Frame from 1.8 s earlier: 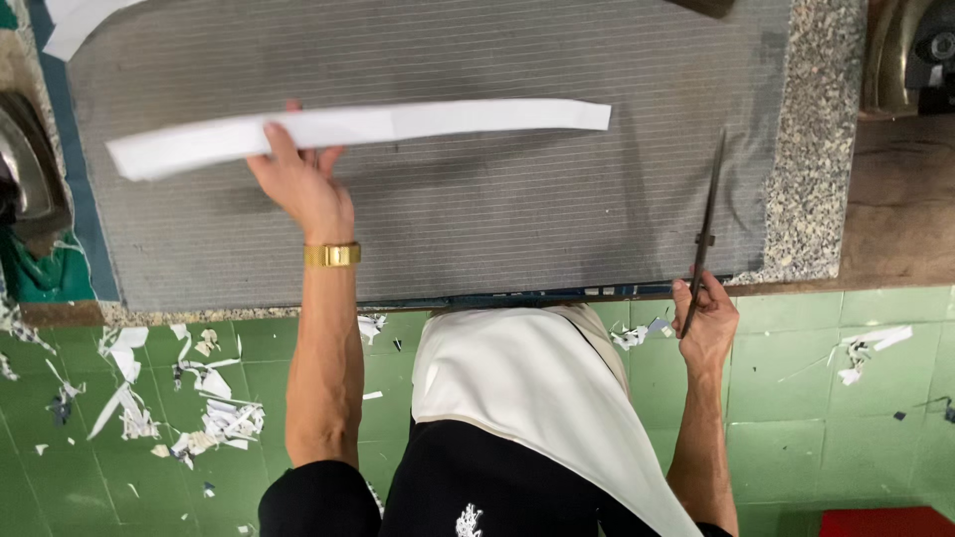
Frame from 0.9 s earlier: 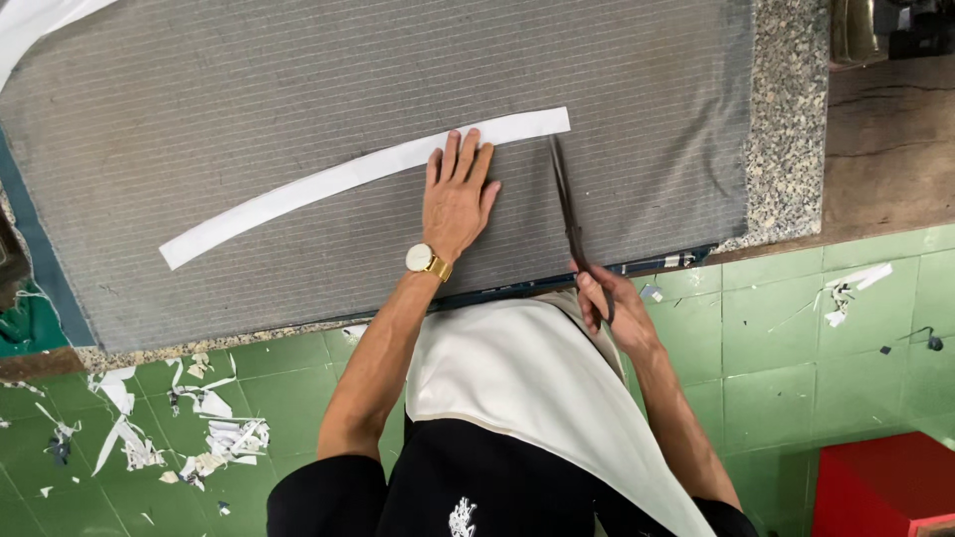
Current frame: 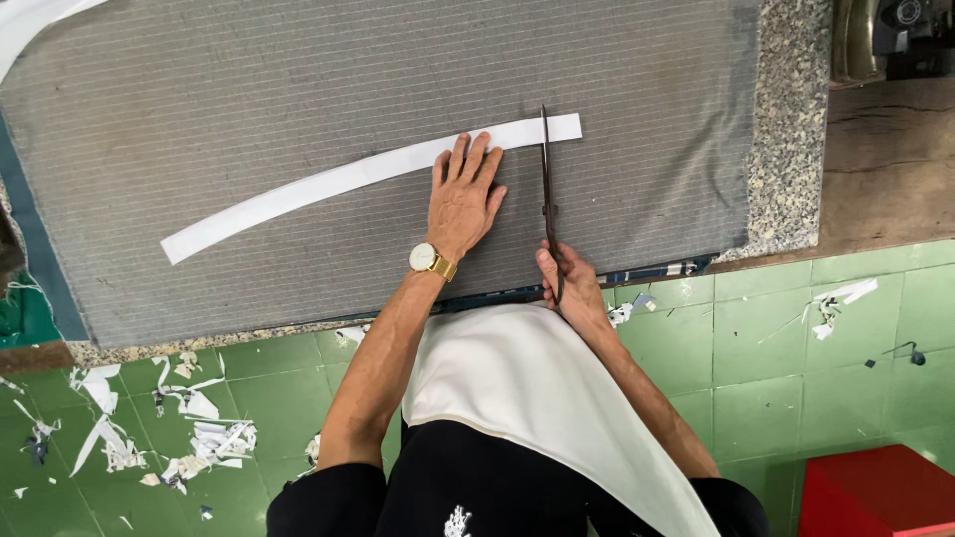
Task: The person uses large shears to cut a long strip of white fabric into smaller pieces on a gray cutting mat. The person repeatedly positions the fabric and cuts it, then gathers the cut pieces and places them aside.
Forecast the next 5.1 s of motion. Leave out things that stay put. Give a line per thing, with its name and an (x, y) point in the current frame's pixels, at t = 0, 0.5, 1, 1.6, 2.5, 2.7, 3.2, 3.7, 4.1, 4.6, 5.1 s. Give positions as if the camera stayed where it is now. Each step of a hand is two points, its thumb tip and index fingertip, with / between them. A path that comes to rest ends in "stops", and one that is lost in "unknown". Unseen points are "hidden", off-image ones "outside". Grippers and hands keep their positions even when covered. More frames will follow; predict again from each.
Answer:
long white fabric strip: (366, 170) (345, 176) (347, 175) (403, 200) (442, 201) (449, 201) (464, 201) (439, 202) (420, 199) (407, 196) (426, 195)
large dark shears: (549, 209) (657, 223) (730, 293) (677, 189) (681, 239) (678, 243) (679, 242) (673, 231) (662, 223) stops
small white fabric offcut: (564, 127) (716, 171) (764, 188) stops
left hand: (504, 187)/(499, 151) (505, 188)/(500, 152) (521, 171)/(501, 128) (555, 236)/(551, 209) (555, 217)/(531, 203) (556, 217)/(533, 203) (545, 212)/(535, 205) (547, 212)/(523, 204) (549, 209)/(496, 201) (547, 210)/(499, 199) (549, 209)/(503, 203)
right hand: (538, 250)/(540, 247) (631, 242)/(612, 249) (701, 325)/(691, 305) (685, 246)/(674, 222) (734, 268)/(704, 257) (728, 273)/(700, 261) (730, 268)/(704, 258) (720, 260)/(694, 249) (710, 247)/(684, 241) stops

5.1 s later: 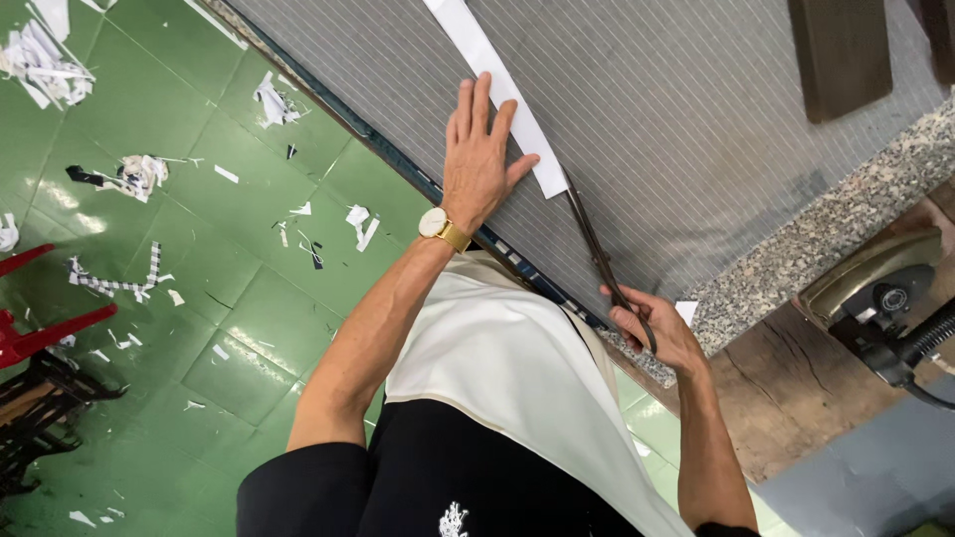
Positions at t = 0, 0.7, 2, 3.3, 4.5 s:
long white fabric strip: (458, 22) (468, 38) (472, 45) (470, 40) (463, 31)
large dark shears: (600, 258) (596, 239) (594, 232) (598, 228) (580, 204)
right hand: (611, 311)/(598, 290) (610, 288)/(598, 271) (598, 282)/(598, 263) (602, 279)/(605, 259) (582, 251)/(585, 238)

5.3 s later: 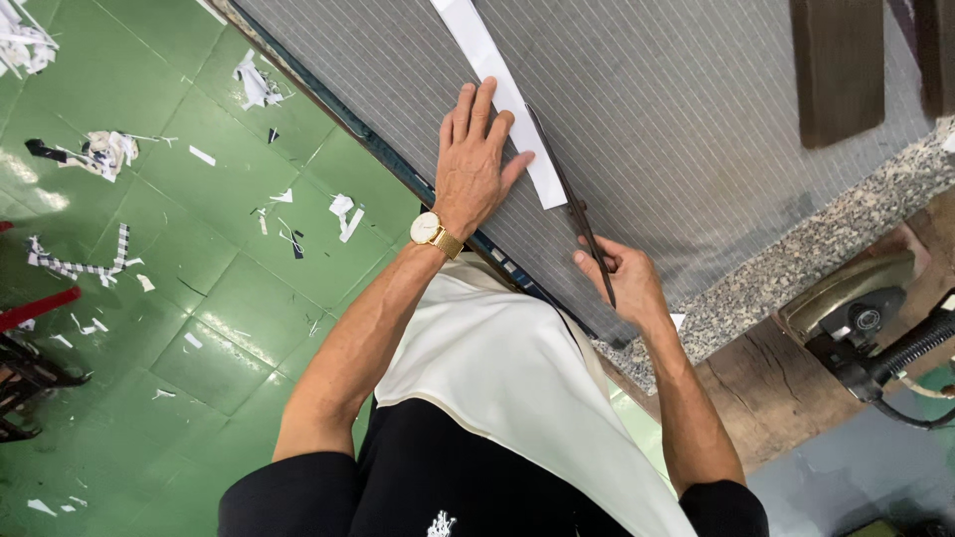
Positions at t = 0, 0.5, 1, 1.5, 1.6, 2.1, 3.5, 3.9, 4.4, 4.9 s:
long white fabric strip: (464, 25) outside outside (456, 11) (457, 12) (461, 19) (460, 15) (460, 17) (457, 10) (455, 10)
large dark shears: (576, 207) (581, 212) (582, 213) (577, 208) (576, 204) (568, 192) (564, 181) (559, 169) (557, 163) (549, 147)
left hand: (530, 154)/(509, 124) (510, 115)/(504, 109) (508, 115)/(491, 92) (509, 112)/(485, 92) (509, 112)/(485, 93) (508, 113)/(485, 91) (494, 99)/(484, 91) stops
right hand: (578, 255)/(580, 241) (588, 264)/(588, 251) (587, 262)/(581, 249) (583, 256)/(577, 245) (579, 251)/(574, 243) (568, 241)/(571, 228) (566, 229)/(562, 223) (558, 219)/(556, 207) (556, 214)/(558, 197) (546, 199)/(546, 185)

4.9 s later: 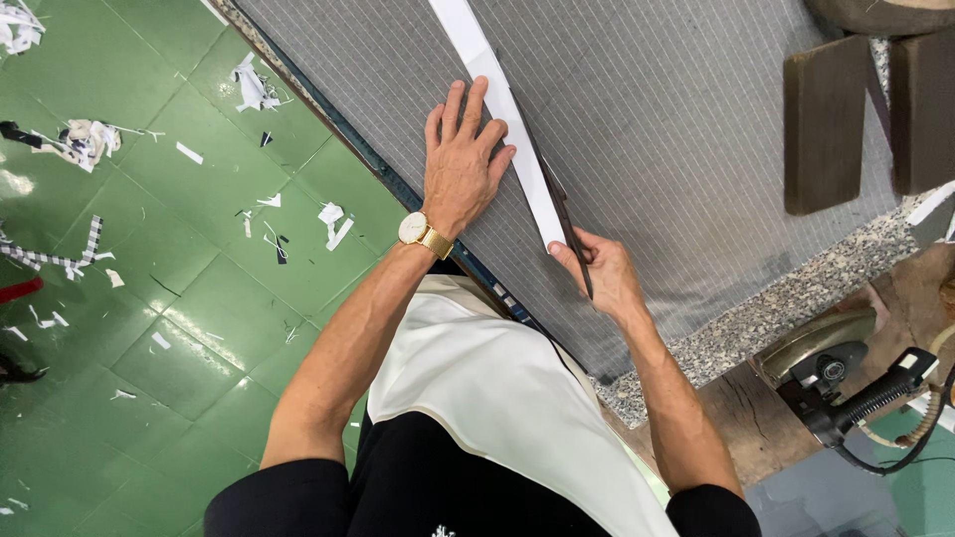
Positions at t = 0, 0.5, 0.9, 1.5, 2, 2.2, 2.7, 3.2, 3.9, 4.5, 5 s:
long white fabric strip: (480, 63) (477, 53) (473, 47) (478, 55) (479, 56) (476, 54) (476, 54) (475, 53) (475, 49) (473, 50) (466, 36)
large dark shears: (558, 197) (561, 196) (563, 194) (560, 191) (553, 181) (554, 181) (547, 164) (543, 157) (543, 156) (530, 133) (531, 133)
left hand: (511, 145)/(499, 138) (498, 114)/(495, 106) (499, 114)/(487, 89) (500, 113)/(480, 94) (500, 113)/(481, 95) (499, 113)/(480, 94) (500, 112)/(480, 93) (499, 113)/(479, 94) (494, 101)/(479, 92) (498, 102)/(480, 89) (473, 66)/(468, 66)
right hand: (554, 246)/(552, 230) (560, 245)/(565, 238) (564, 243)/(561, 235) (560, 238)/(561, 226) (552, 232)/(556, 214) (556, 228)/(561, 214) (547, 209)/(550, 198) (540, 206)/(537, 195) (543, 204)/(540, 202) (524, 186)/(529, 188) (529, 185)/(535, 187)

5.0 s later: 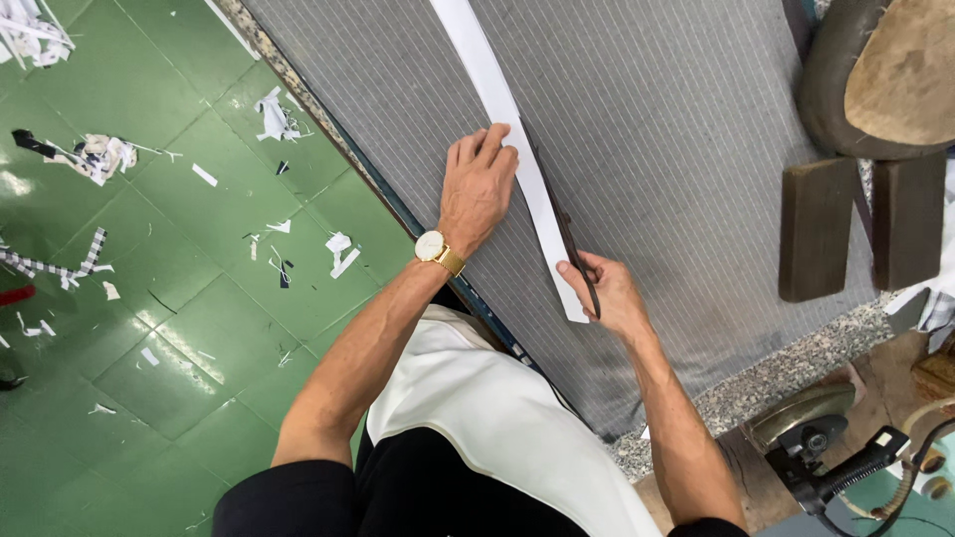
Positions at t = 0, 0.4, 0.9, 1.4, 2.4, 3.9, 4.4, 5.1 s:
large dark shears: (563, 219) (566, 219) (566, 218) (564, 218) (559, 203) (549, 180) (541, 167) (543, 166)
left hand: (517, 160)/(512, 159) (506, 150)/(510, 133) (506, 150)/(501, 128) (507, 150)/(494, 128) (506, 147)/(496, 127) (511, 145)/(496, 125) (513, 147)/(496, 124) (485, 90)/(484, 87)
right hand: (558, 266)/(561, 265) (563, 267)/(567, 265) (566, 264)/(562, 252) (565, 263)/(565, 252) (556, 249)/(558, 235) (548, 225)/(543, 223) (535, 212)/(541, 208) (541, 215)/(548, 210)

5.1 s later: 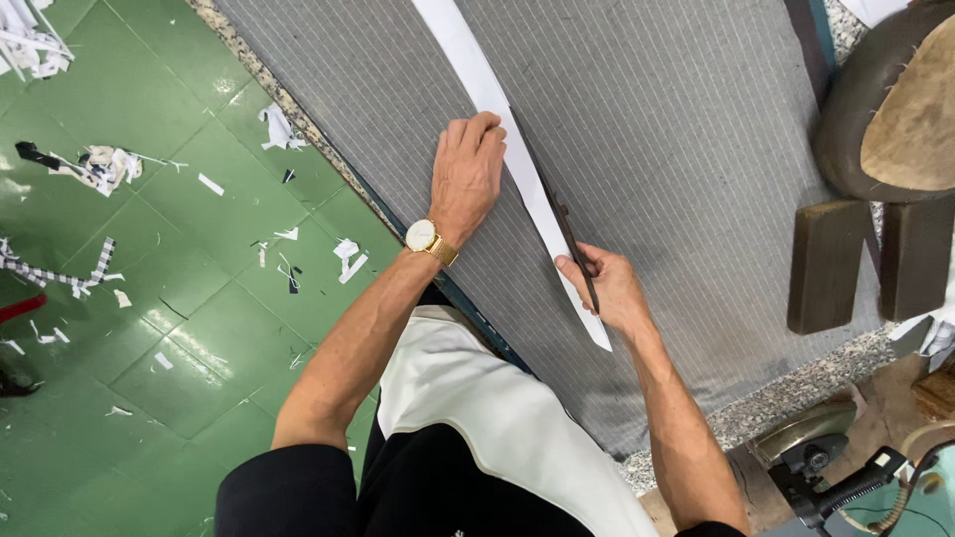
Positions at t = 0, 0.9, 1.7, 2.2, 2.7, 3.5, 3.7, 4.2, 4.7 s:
long white fabric strip: (522, 169) (519, 162) (517, 162) (518, 159) (516, 159) (517, 159) (514, 159) (514, 158) (505, 141)
large dark shears: (560, 212) (560, 210) (551, 194) (553, 192) (544, 180) (539, 167) (534, 156) (529, 146) (530, 143)
left hand: (502, 142)/(501, 138) (503, 147)/(478, 116) (502, 145)/(480, 117) (504, 143)/(481, 116) (503, 144)/(481, 115) (503, 146)/(480, 118) (505, 147)/(480, 116) (504, 149)/(480, 117) (471, 84)/(463, 65)
right hand: (559, 262)/(564, 252) (557, 258)/(556, 248) (546, 240)/(552, 229) (549, 241)/(552, 225) (543, 226)/(541, 222) (541, 213)/(539, 210) (530, 204)/(538, 199) (528, 201)/(535, 190) (532, 194)/(536, 195)

